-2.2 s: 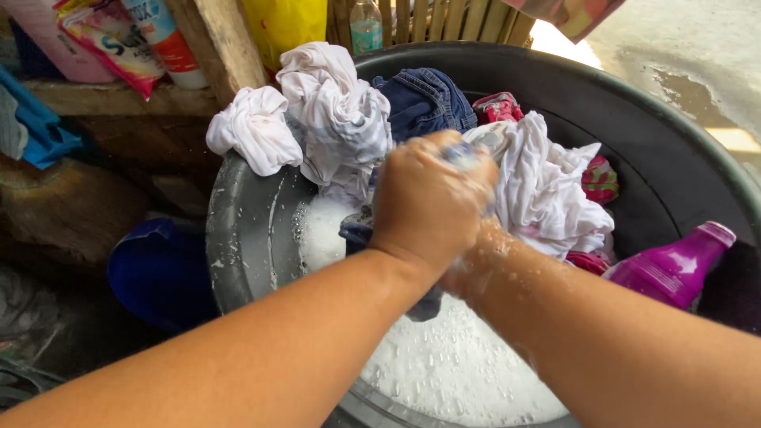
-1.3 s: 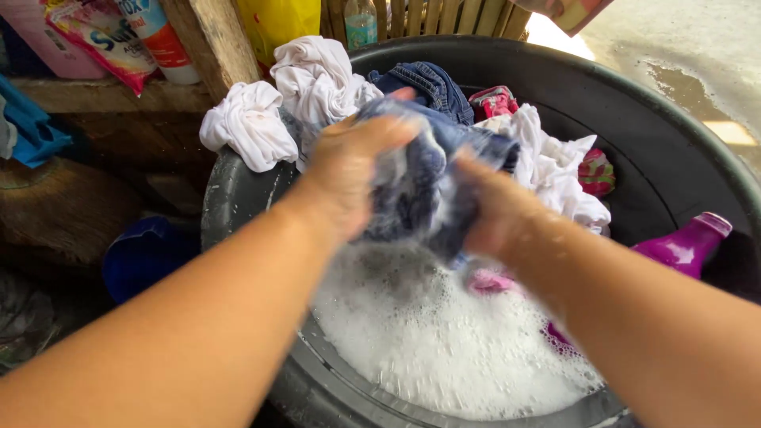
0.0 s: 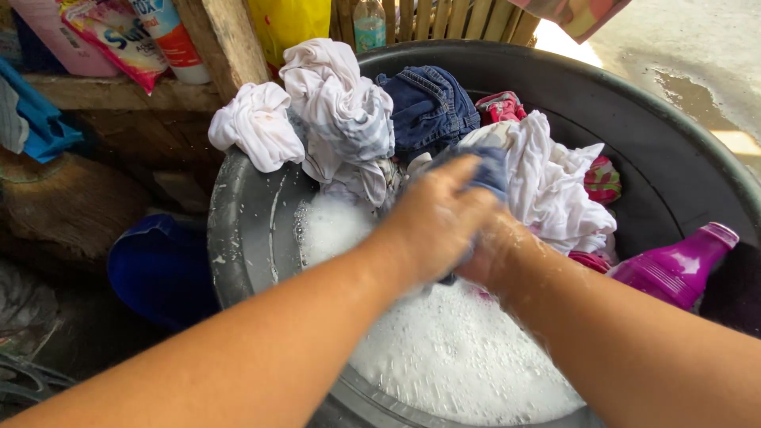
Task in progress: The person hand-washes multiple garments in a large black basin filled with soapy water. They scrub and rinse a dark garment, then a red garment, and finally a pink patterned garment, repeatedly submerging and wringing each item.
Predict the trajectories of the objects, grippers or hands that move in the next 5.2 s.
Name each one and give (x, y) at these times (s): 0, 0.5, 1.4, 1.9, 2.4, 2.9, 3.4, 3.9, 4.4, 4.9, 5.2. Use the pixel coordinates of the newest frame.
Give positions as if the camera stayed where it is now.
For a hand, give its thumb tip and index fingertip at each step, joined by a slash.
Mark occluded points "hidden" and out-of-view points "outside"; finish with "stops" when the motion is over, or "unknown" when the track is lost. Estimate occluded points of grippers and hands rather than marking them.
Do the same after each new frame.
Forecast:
small blue denim shorts with white pockets: (478, 176) (396, 241) (429, 225) (450, 248) (443, 220) (417, 199) (456, 308) (423, 254) (352, 238) (394, 329) (383, 229)
left hand: (487, 196)/(490, 192) (381, 164)/(349, 181) (372, 162)/(395, 170) (437, 146)/(427, 149) (392, 170)/(428, 177) (432, 131)/(430, 144) (506, 150)/(491, 166) (388, 235)/(357, 206) (455, 156)/(476, 157) (430, 207)/(427, 211) (340, 163)/(322, 162)
right hand: (435, 205)/(424, 194) (426, 164)/(403, 201) (496, 233)/(497, 214) (459, 173)/(428, 186) (522, 110)/(446, 139) (458, 161)/(439, 168) (420, 163)/(392, 184) (470, 182)/(421, 218) (415, 168)/(405, 193) (379, 177)/(362, 213) (464, 174)/(420, 209)

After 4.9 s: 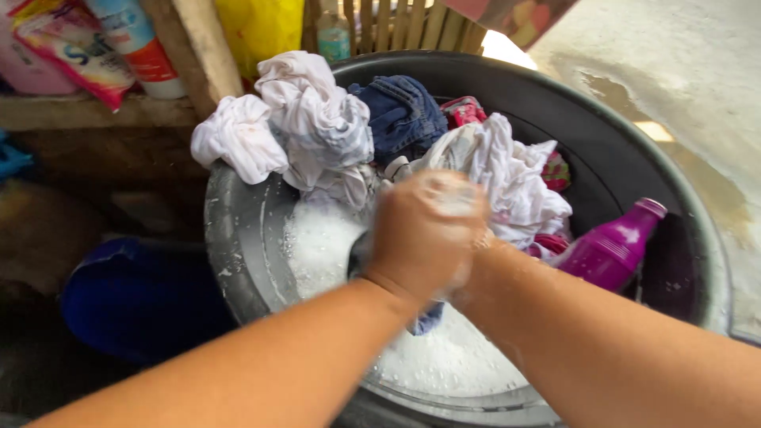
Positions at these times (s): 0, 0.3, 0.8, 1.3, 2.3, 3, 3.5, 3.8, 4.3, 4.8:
small blue denim shorts with white pockets: (422, 315) (401, 225) (445, 232) (444, 261) (429, 325) (425, 302) (424, 247) (426, 291) (423, 229) (430, 213)
left hand: (455, 201)/(453, 204) (357, 166)/(335, 167) (398, 171)/(416, 185) (505, 193)/(491, 188) (395, 357)/(404, 326) (434, 154)/(434, 175) (416, 184)/(394, 188) (374, 342)/(390, 319) (385, 194)/(387, 164) (408, 166)/(410, 178)
right hand: (392, 178)/(375, 213) (470, 173)/(430, 207) (534, 170)/(480, 183) (460, 205)/(435, 217) (463, 304)/(459, 298) (449, 171)/(423, 197) (463, 222)/(467, 211) (494, 339)/(471, 339) (499, 177)/(487, 139) (427, 212)/(425, 175)

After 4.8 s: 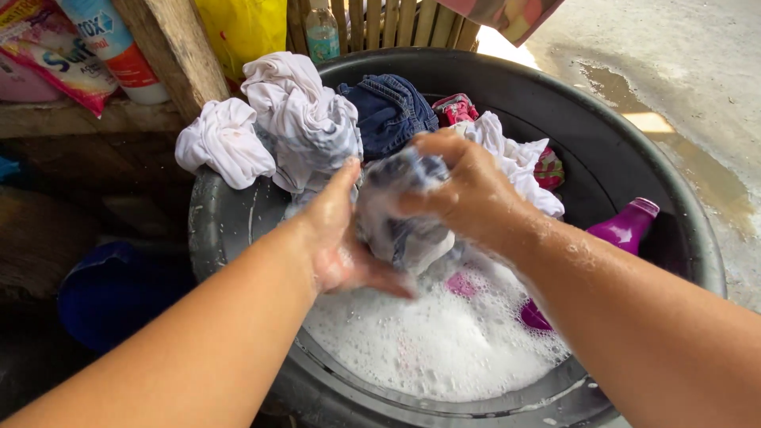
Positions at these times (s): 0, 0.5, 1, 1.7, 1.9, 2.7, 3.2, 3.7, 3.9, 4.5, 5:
small blue denim shorts with white pockets: (404, 212) (423, 218) (410, 214) (414, 254) (361, 234) outside hidden hidden hidden hidden hidden
purple plastic bottle: (612, 235) (612, 235) (612, 235) (612, 235) (612, 235) (612, 235) (612, 235) (612, 235) (612, 235) (574, 292) (524, 318)
pink patterned garment: (464, 284) (464, 284) (464, 284) (464, 284) (464, 284) (464, 284) (464, 284) (464, 284) (465, 286) (467, 291) (426, 293)
left hand: (374, 166)/(381, 177) (385, 184)/(421, 185) (379, 161)/(397, 177) (414, 219)/(404, 204) (330, 198)/(324, 187) outside (82, 200)/(85, 181) (510, 247)/(524, 242) (535, 256)/(559, 220) (408, 300)/(414, 299) (376, 287)/(377, 282)
right hand: (390, 214)/(388, 175) (478, 148)/(439, 161) (444, 155)/(432, 155) (400, 221)/(380, 237) (363, 189)/(343, 201) outside (141, 212)/(132, 209) (568, 259)/(559, 252) (592, 277)/(586, 266) (554, 273)/(591, 236) (501, 287)/(518, 269)

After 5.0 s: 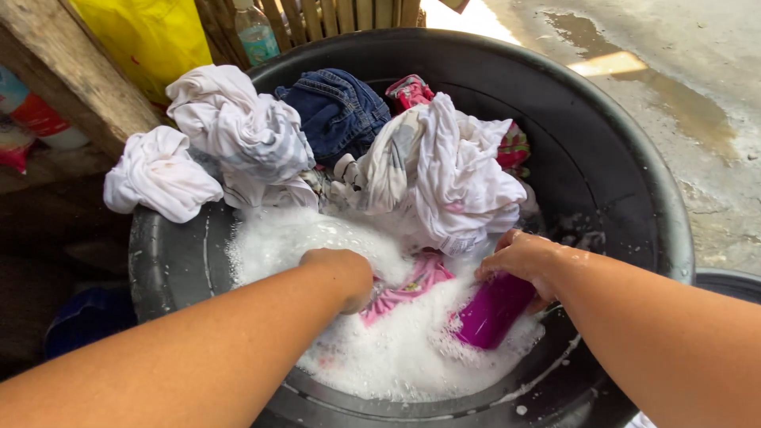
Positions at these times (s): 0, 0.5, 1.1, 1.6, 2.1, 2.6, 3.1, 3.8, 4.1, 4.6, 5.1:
purple plastic bottle: (496, 304) (564, 169) (525, 167) stops
red underwear: hidden hidden hidden hidden (438, 273) (381, 259) (355, 253) (351, 298) (351, 276) (356, 241) (351, 284)
pink patterned garment: (402, 289) (417, 320) stops
bunch of crumpled white clothes: (438, 172) (445, 163) (462, 120) (427, 149) stops
left hand: (347, 294)/(350, 287) (433, 251)/(437, 236) (458, 148)/(446, 115) (417, 278)/(407, 267) (437, 294)/(418, 300) (397, 236)/(400, 240) (297, 209)/(327, 185) (354, 203)/(351, 216) (330, 175)/(343, 218) (319, 186)/(340, 175) (337, 248)/(339, 235)
right hand: (475, 272)/(492, 249) (541, 174)/(560, 131) (559, 214)/(534, 174) (508, 243)/(495, 228) (496, 269)/(481, 251) (407, 216)/(397, 228) (436, 129)/(430, 133) (372, 208)/(374, 226) (331, 196)/(342, 213) (415, 170)/(418, 186) (385, 179)/(380, 215)

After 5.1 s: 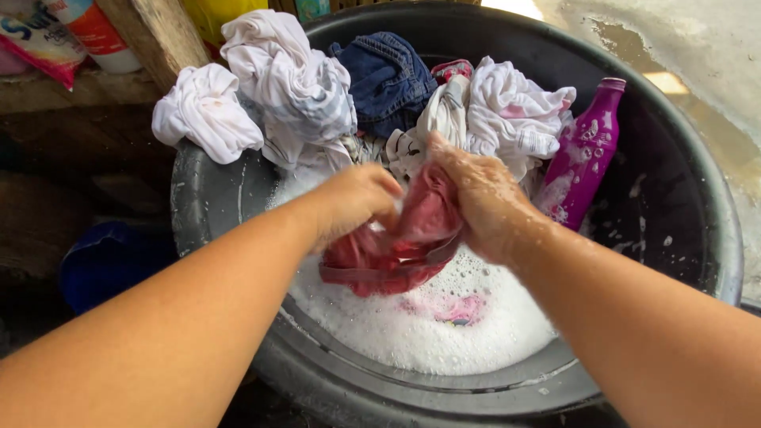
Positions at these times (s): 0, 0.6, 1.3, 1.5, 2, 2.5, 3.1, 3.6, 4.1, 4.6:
red underwear: (398, 244) (360, 221) (358, 253) (364, 252) (366, 238) (383, 280) (340, 224) (368, 251) (395, 277) (470, 248)
left hand: (390, 207)/(391, 196) (325, 139)/(332, 119) (371, 217)/(372, 226) (367, 205)/(375, 203) (353, 224)/(378, 175) (389, 259)/(434, 215) (433, 133)/(425, 140) (399, 119)/(415, 114) (406, 146)/(411, 160) (487, 177)/(505, 190)
right hand: (450, 145)/(437, 181) (433, 336)/(441, 315) (434, 277)/(436, 261) (429, 298)/(424, 283) (445, 352)/(416, 306) (391, 183)/(393, 160) (376, 145)/(348, 165) (370, 119)/(353, 144) (396, 143)/(386, 167) (533, 164)/(539, 178)

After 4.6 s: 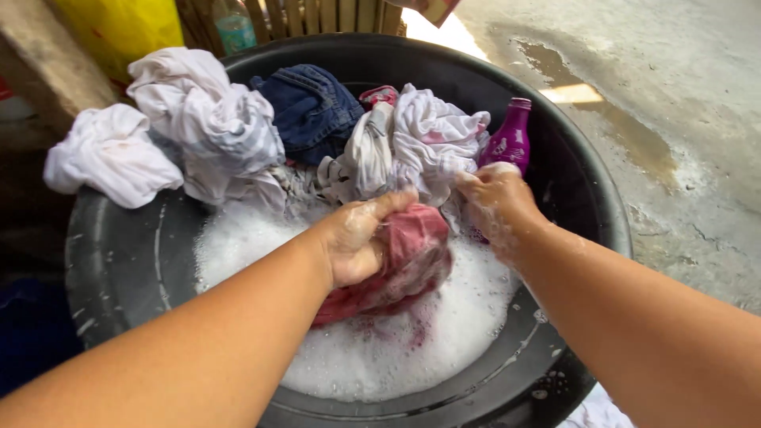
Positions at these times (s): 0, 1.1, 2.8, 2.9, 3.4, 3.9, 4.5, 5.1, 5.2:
purple plastic bottle: (504, 155) (408, 220) (412, 201) stops
red underwear: (402, 264) (347, 290) (312, 350) (318, 343) (288, 276) (274, 258) (304, 257) (324, 242) (335, 234)
left hand: (410, 193)/(429, 204) (331, 247)/(342, 226) (342, 190)/(333, 198) (318, 176)/(310, 189) (286, 165)/(258, 198) (354, 174)/(351, 156) (275, 175)/(294, 210) (302, 256)/(312, 259) (285, 289)/(286, 287)
right hand: (457, 175)/(466, 187) (430, 233)/(404, 196) (335, 135)/(340, 168) (327, 134)/(315, 158) (274, 165)/(245, 218) (291, 184)/(256, 211) (340, 128)/(310, 169) (334, 138)/(319, 149) (356, 89)/(342, 102)

